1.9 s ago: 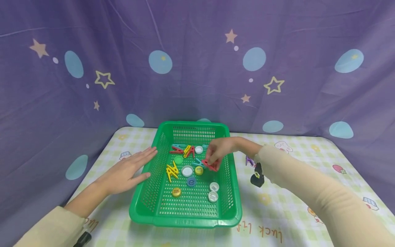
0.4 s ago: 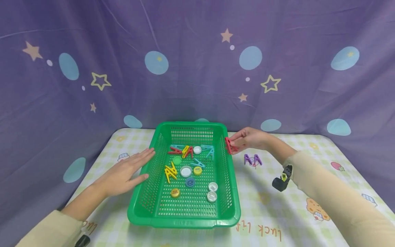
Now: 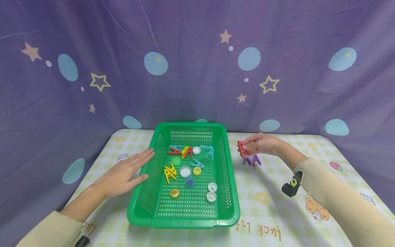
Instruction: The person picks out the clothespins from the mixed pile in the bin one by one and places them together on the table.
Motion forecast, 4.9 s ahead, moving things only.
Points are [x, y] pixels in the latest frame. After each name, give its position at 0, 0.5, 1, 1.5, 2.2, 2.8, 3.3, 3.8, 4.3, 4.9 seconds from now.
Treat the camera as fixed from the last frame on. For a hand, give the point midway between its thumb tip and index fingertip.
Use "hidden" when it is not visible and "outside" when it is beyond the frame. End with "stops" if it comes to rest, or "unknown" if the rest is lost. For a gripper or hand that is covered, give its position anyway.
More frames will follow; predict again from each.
red clothespin: [241, 149] [253, 157] [263, 157] stops
right hand: [236, 149] [247, 156] [256, 156] [258, 157] [260, 156] [261, 157] [261, 153] [249, 145] [231, 133] [196, 132]

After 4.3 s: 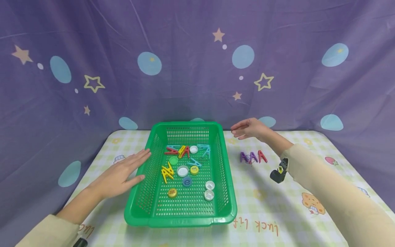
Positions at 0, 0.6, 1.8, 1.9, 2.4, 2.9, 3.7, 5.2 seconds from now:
yellow clothespin: [166, 174] [166, 174] [166, 174] [166, 174] [165, 176] [162, 180] [160, 190] [161, 187]
right hand: [227, 131] [193, 132] [161, 167] [162, 167] [160, 172] [157, 176] [155, 185] [155, 186]

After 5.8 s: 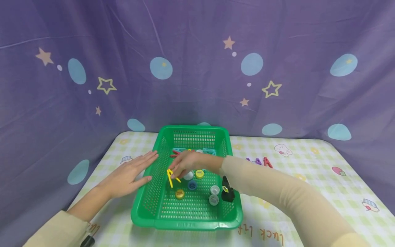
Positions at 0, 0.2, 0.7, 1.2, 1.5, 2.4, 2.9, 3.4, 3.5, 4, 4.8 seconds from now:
yellow clothespin: [172, 177] [174, 174] [186, 172] [200, 166] [208, 164] [235, 167] [248, 166] [265, 164] [267, 164] [279, 163] [276, 161]
right hand: [165, 175] [167, 172] [179, 168] [193, 161] [202, 159] [227, 164] [241, 163] [258, 160] [261, 160] [271, 160] [269, 159]

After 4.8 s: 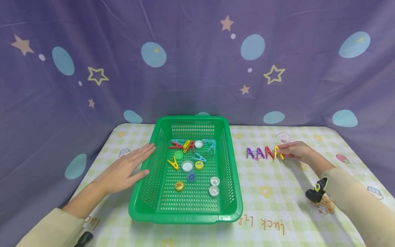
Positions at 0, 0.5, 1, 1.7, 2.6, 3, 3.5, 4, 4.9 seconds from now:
right hand: [271, 150] [271, 150] [272, 150] [273, 150] [274, 149] [270, 142] [251, 133] [224, 124] [173, 143]

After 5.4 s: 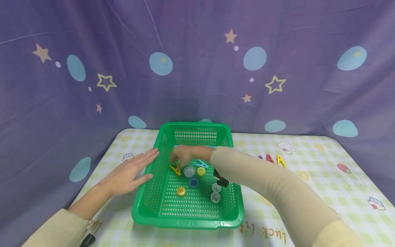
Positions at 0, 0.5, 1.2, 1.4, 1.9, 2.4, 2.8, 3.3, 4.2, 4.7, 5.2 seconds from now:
yellow clothespin: [176, 169] [179, 171] [177, 174] [176, 173] [175, 171] [178, 170] [188, 169] [199, 162] [236, 157] [250, 163] [256, 170]
right hand: [169, 166] [174, 169] [170, 175] [171, 175] [170, 173] [172, 171] [183, 170] [194, 162] [231, 155] [244, 162] [249, 168]

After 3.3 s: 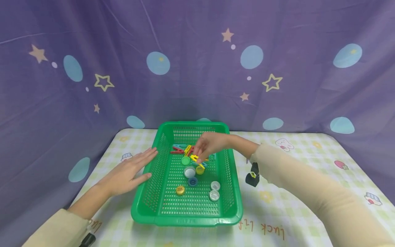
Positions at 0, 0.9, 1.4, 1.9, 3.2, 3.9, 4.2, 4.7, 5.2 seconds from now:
yellow clothespin: [197, 161] [234, 155] [248, 161] [254, 168] [252, 170] stops
right hand: [192, 160] [229, 154] [242, 160] [248, 167] [249, 165] [249, 148] [240, 141] [223, 135] [207, 137]

